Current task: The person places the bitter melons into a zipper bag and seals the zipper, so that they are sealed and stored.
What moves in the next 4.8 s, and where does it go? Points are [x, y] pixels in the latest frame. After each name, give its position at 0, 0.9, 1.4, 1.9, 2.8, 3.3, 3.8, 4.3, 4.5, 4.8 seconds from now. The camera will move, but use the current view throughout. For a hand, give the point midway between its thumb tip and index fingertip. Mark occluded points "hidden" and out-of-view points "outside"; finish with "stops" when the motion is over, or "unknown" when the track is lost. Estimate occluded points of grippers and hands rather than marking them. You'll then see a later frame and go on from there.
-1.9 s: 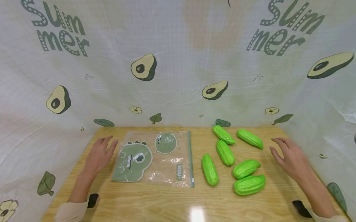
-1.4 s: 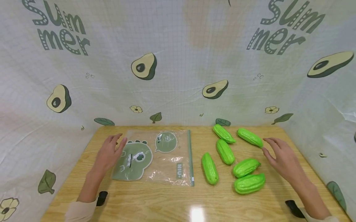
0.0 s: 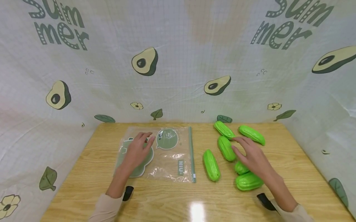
left hand: [153, 137] [169, 139] [177, 140] [184, 145] [192, 154] [189, 156] [186, 158] [183, 160] [182, 159] [179, 159]
right hand: [235, 145] [217, 142] [208, 140] [202, 141] [197, 146] [195, 147] [191, 150] [186, 153] [185, 154] [185, 156]

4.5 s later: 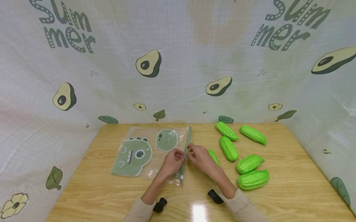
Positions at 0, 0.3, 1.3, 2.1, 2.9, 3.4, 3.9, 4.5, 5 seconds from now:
left hand: [185, 159] [182, 159] [176, 156] [176, 156] [180, 156] stops
right hand: [188, 153] [188, 156] [187, 159] [189, 159] [194, 156] [201, 155] [208, 158] [213, 163] [215, 168]

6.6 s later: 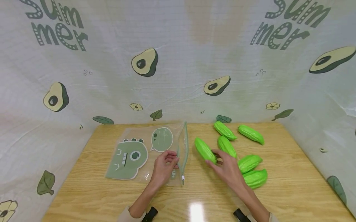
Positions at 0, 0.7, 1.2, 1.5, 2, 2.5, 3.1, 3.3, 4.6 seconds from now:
green bitter melon: [205, 151] [196, 149] [191, 150] [190, 149] [189, 149] [188, 148] [185, 147] [185, 146] [179, 147]
right hand: [210, 159] [200, 156] [195, 155] [194, 153] [192, 152] [191, 151] [188, 150] [188, 149] [185, 150]

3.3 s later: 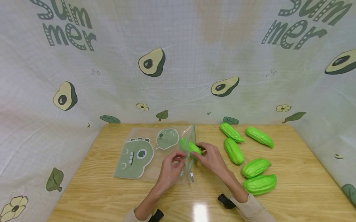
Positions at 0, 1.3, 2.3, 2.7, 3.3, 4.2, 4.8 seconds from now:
green bitter melon: [191, 148] [185, 148] [178, 148] [177, 148] [174, 149] stops
right hand: [194, 151] [191, 151] [188, 150] [187, 150] [185, 150] [189, 153] [192, 150]

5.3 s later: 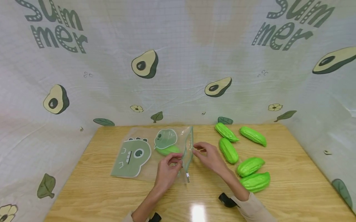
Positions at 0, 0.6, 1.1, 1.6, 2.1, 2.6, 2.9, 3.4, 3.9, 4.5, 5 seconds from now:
right hand: [194, 150] [205, 150] [214, 148] [222, 149] [228, 153] [231, 157] [231, 157] [232, 156] [231, 156] [232, 153] [234, 150]

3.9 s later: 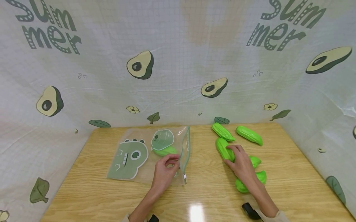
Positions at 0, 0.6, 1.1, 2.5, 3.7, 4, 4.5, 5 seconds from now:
green bitter melon: [225, 150] [226, 148] [227, 146] [211, 142] [195, 145] [192, 145] [189, 146] [187, 146]
right hand: [228, 155] [229, 152] [230, 150] [216, 146] [200, 148] [197, 148] [195, 148] [193, 148]

